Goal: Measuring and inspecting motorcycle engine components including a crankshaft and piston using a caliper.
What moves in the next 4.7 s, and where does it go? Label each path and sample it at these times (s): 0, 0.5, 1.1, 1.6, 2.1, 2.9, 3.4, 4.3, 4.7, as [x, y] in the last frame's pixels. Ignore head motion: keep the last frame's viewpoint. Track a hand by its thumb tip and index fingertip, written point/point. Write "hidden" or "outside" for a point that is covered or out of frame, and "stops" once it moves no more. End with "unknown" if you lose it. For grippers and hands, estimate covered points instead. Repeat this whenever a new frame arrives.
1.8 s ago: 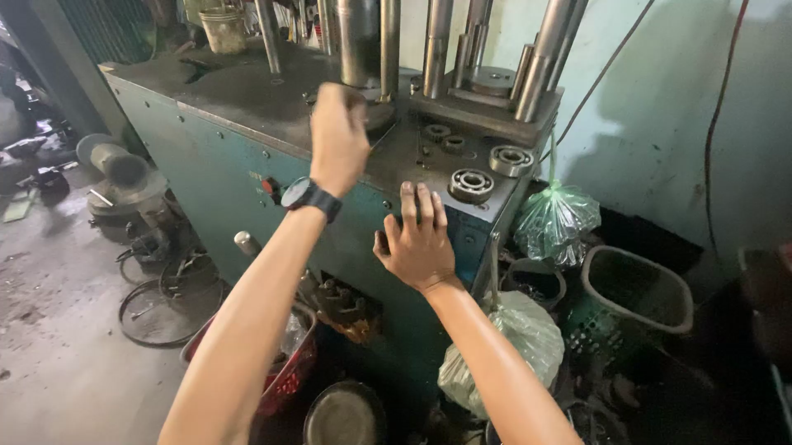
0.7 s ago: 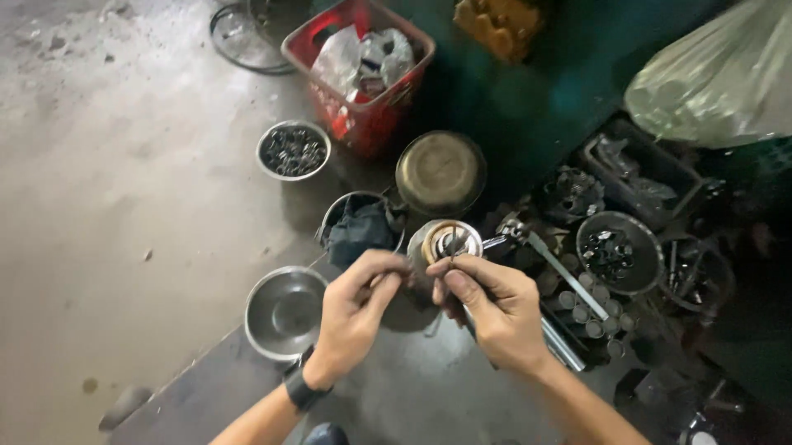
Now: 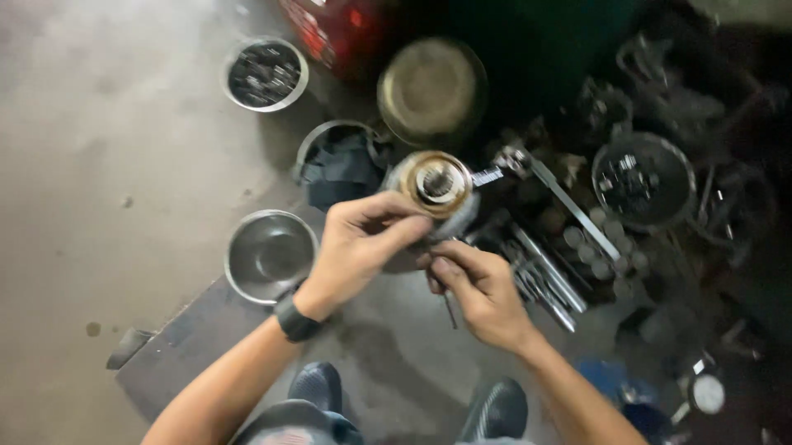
thin metal pick: [443, 287] [484, 249] [517, 219] [513, 229] [511, 205] [508, 161] [470, 147] [445, 152] [439, 153]
crankshaft with connecting rod and piston: [434, 188] [434, 188] [432, 173] [457, 174] [457, 195] [443, 153] [431, 133] [420, 136] [420, 147]
left hand: [419, 223]/[425, 220] [416, 235]/[413, 230] [433, 246]/[419, 223] [460, 193]/[445, 132] [500, 154]/[484, 142] [437, 170]/[440, 153] [441, 174]/[438, 155] [440, 167]/[436, 154] [439, 167]/[434, 156]
right hand: [436, 267]/[420, 267] [555, 197]/[552, 195] [505, 227]/[504, 223] [512, 237]/[507, 222] [508, 229]/[515, 215] [515, 162]/[509, 152] [476, 150]/[473, 143] [466, 163]/[465, 158] [460, 163]/[461, 158]

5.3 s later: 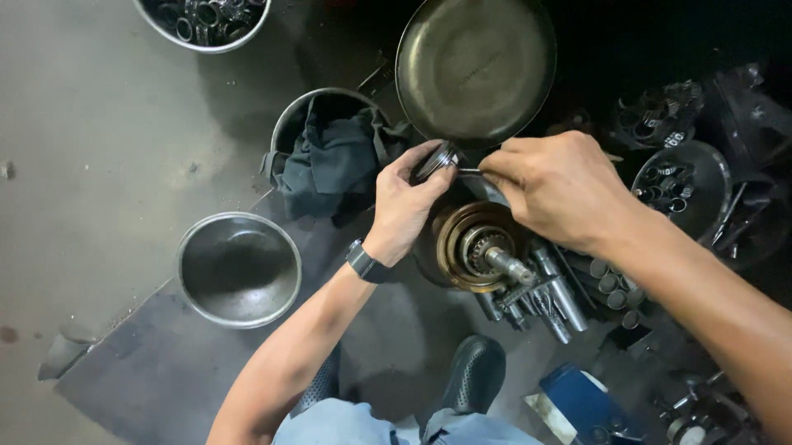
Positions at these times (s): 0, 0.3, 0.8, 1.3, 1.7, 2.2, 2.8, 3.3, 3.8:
thin metal pick: [480, 172] [484, 168] [493, 165] [490, 161] [486, 163] [482, 164] [479, 162] [495, 164] [482, 162]
right hand: [492, 179]/[488, 168] [492, 173]/[484, 160] [497, 175]/[495, 159] [498, 168]/[500, 158] [498, 170]/[501, 162] [496, 174]/[503, 171] [491, 167]/[493, 157] [501, 176]/[499, 159] [514, 176]/[506, 169]

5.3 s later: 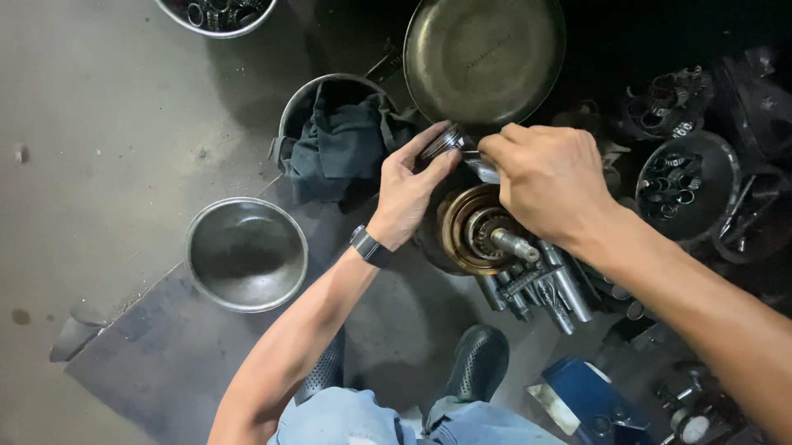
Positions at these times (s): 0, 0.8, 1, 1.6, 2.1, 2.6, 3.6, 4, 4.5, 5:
thin metal pick: [476, 152] [488, 148] [491, 147] [487, 151] [524, 140] [577, 112] [501, 150] [581, 164] outside outside
crankshaft with connecting rod and piston: [478, 227] [482, 223] [483, 223] [484, 225] [469, 218] [469, 218] [438, 222] [447, 260] outside [435, 356]
left hand: [453, 157]/[450, 124] [458, 148]/[453, 118] [464, 151]/[454, 114] [464, 148]/[474, 131] [283, 175]/[275, 163] [207, 250]/[218, 232] [475, 270]/[460, 184] [464, 294]/[469, 231] [296, 277]/[354, 189] [417, 266]/[464, 267]
right hand: [507, 164]/[500, 159] [496, 151]/[487, 143] [492, 154]/[486, 143] [495, 154]/[489, 139] [535, 146]/[528, 129] [584, 127]/[587, 114] [517, 142]/[510, 159] [546, 187]/[559, 188] outside outside/[632, 422]

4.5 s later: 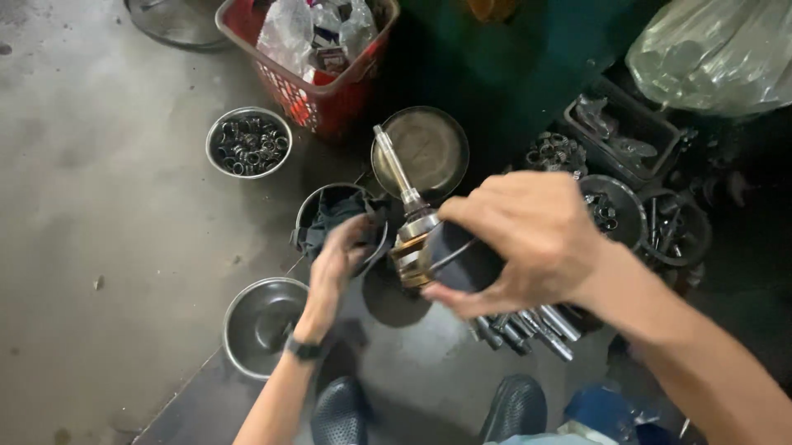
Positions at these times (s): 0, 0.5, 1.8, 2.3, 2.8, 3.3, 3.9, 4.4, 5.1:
thin metal pick: [455, 253] [520, 267] hidden hidden hidden [469, 176] [449, 175] [444, 171] [436, 170]
crankshaft with connecting rod and piston: [418, 245] [435, 272] [438, 241] [431, 240] [433, 251] [453, 239] stops
left hand: [344, 254]/[368, 215] [413, 234]/[445, 243] [443, 275]/[439, 270] [410, 273]/[408, 267] [429, 179]/[426, 171] [430, 197]/[428, 179] [426, 205]/[419, 183] [406, 191]/[402, 174] [413, 191]/[406, 174]
right hand: [430, 281]/[448, 213] [531, 324]/[527, 235] [479, 309]/[511, 284] [494, 297]/[514, 260] [469, 199]/[462, 183] [472, 178]/[463, 169] [451, 175]/[449, 169] [446, 172]/[445, 168] [437, 170]/[440, 169]

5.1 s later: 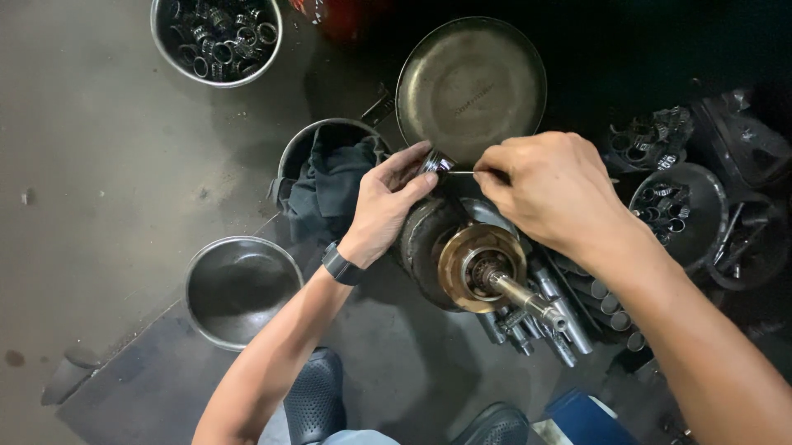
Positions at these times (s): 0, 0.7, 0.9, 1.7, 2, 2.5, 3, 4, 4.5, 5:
thin metal pick: [476, 173] [463, 167] [460, 165] [470, 162] [483, 158] hidden hidden [473, 164] [472, 161] [476, 170]
left hand: [432, 179]/[429, 144] [441, 170]/[435, 139] [440, 169]/[434, 138] [435, 176]/[438, 135] [437, 178]/[439, 137] [436, 169]/[436, 135] [442, 173]/[442, 133] [452, 164]/[445, 134] [453, 163]/[448, 135] [457, 175]/[459, 163]
right hand: [478, 176]/[484, 171] [472, 176]/[471, 173] [477, 171]/[480, 169] [480, 164]/[475, 155] [497, 159]/[492, 154] [469, 182]/[475, 186] [486, 169]/[483, 163] [484, 164]/[479, 154] [482, 164]/[477, 158] [483, 171]/[478, 164]

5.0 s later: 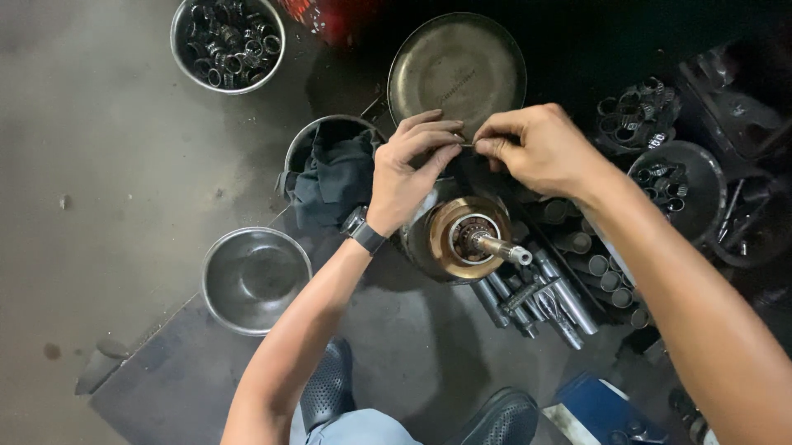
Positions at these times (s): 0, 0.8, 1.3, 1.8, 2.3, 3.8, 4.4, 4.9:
thin metal pick: [473, 146] [502, 120] [610, 23] hidden hidden hidden hidden hidden
crankshaft with connecting rod and piston: [464, 236] [468, 221] [468, 221] [468, 221] hidden [461, 231] [361, 344] [353, 290]
left hand: [455, 151]/[456, 139] [263, 257]/[262, 257] [544, 125]/[551, 87] unknown
right hand: [479, 146]/[475, 140] [509, 120]/[506, 109] [634, 6]/[622, 5] unknown

